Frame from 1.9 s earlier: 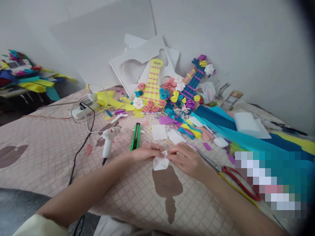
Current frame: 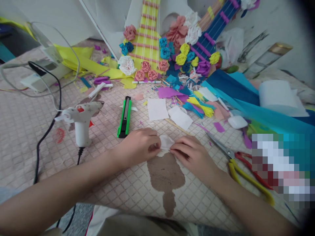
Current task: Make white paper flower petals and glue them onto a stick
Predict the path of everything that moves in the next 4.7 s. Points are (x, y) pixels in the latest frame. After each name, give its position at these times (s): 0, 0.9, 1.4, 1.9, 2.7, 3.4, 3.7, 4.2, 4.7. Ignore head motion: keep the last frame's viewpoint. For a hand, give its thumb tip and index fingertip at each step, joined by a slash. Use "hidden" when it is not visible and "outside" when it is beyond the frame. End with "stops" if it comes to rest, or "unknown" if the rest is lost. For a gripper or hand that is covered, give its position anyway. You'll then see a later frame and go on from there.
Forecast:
left hand: (159, 147)/(158, 150) (158, 146)/(157, 150) (159, 146)/(157, 150) (158, 145)/(155, 149) (157, 145)/(154, 146) (158, 145)/(153, 147) (156, 145)/(152, 147) (156, 145)/(157, 140) (157, 146)/(158, 146)
right hand: (173, 150)/(171, 152) (173, 147)/(173, 151) (172, 145)/(174, 150) (173, 146)/(173, 150) (168, 153)/(163, 150) (175, 152)/(171, 154) (174, 152)/(169, 152) (183, 143)/(175, 141) (172, 139)/(169, 137)

